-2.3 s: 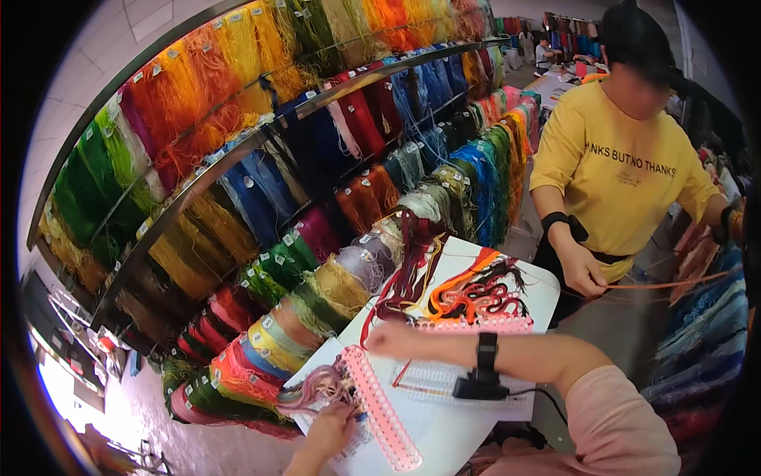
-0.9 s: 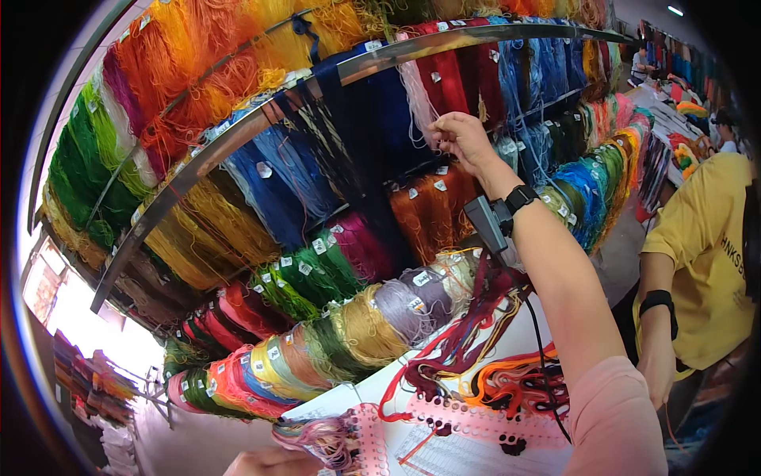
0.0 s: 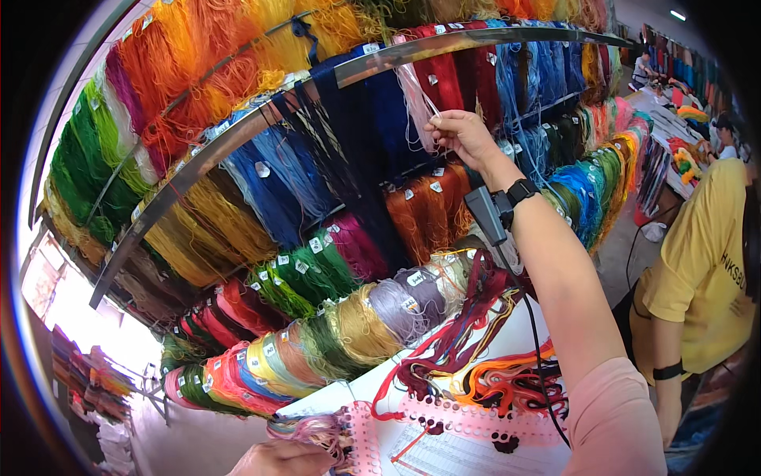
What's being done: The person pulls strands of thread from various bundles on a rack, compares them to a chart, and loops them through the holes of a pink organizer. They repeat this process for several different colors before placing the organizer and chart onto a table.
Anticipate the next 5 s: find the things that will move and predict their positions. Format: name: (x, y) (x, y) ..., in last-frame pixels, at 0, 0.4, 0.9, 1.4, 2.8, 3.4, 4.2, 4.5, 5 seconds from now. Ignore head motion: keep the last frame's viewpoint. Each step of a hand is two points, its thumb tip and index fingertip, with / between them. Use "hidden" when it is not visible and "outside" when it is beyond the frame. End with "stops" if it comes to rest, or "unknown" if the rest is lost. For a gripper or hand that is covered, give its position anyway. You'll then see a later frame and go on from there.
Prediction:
pale pink thread strands: (427, 107) (430, 113) (426, 112) (433, 114) (348, 190) (375, 204) outside outside outside
right hand: (436, 119)/(431, 121) (441, 118)/(433, 123) (437, 118)/(433, 122) (439, 119)/(433, 125) (399, 100)/(402, 102) (385, 253)/(389, 251) (330, 395)/(321, 384) unknown

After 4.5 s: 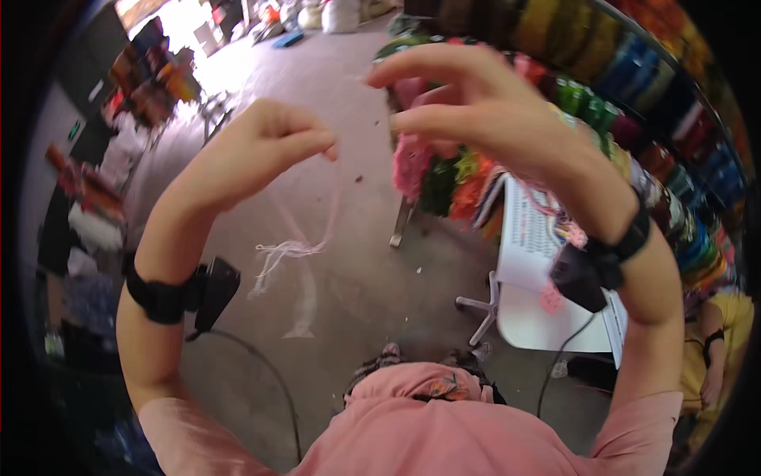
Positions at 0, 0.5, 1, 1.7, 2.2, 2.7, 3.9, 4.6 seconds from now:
pale pink thread strands: (333, 190) (237, 205) (326, 204) (370, 301) (385, 302) (386, 305) (397, 268) (426, 241)
left hand: (320, 142)/(313, 162) (207, 254)/(215, 260) (272, 272)/(269, 269) (358, 292)/(376, 289) (377, 298)/(390, 290) (374, 295)/(385, 293) (370, 267)/(370, 270) (388, 195)/(381, 220)
right hand: (410, 117)/(398, 106) (264, 161)/(273, 177) (301, 168)/(304, 191) (382, 308)/(373, 316) (395, 301)/(387, 307) (397, 299)/(388, 302) (421, 284)/(420, 288) (474, 331)/(469, 333)

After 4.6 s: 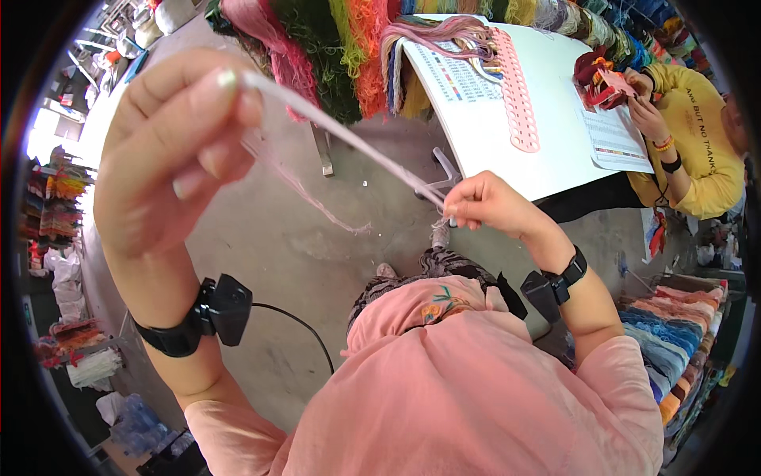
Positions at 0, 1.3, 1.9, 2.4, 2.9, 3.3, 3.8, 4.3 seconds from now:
pale pink thread strands: (339, 131) (520, 142) (511, 117) (494, 117) (493, 116) (494, 117) (509, 111) (379, 109)
left hand: (224, 79)/(239, 121) (494, 98)/(498, 104) (494, 104)/(493, 109) (456, 89)/(459, 98) (455, 87)/(455, 99) (457, 95)/(452, 86) (501, 91)/(506, 97) (263, 73)/(260, 79)
right hand: (452, 212)/(448, 216) (515, 96)/(512, 101) (513, 105)/(516, 110) (507, 122)/(509, 118) (508, 123)/(510, 118) (509, 122)/(510, 119) (515, 121)/(518, 119) (500, 128)/(507, 111)

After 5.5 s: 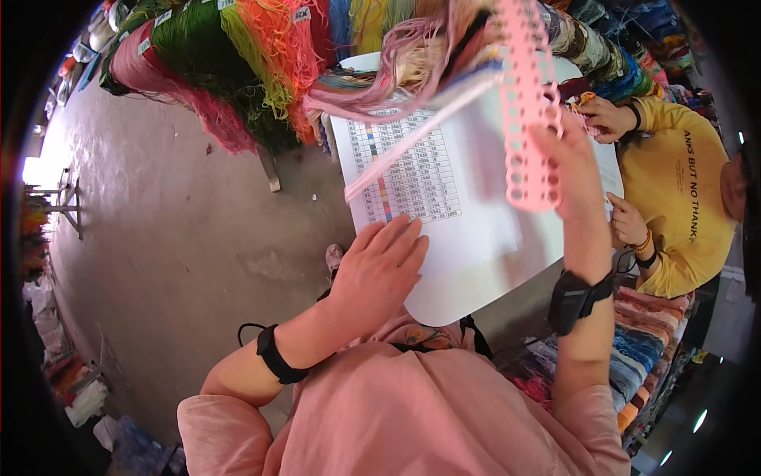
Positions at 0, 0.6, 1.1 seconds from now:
pale pink thread strands: (416, 133) (383, 52) (440, 94)
pink thread organizer with pastel threads: (530, 101) (479, 68) (494, 133)
left hand: (411, 277)/(424, 240) (408, 258)/(416, 221) (402, 220)/(393, 173)
right hand: (533, 129)/(524, 120) (492, 72)/(481, 72) (508, 164)/(498, 160)

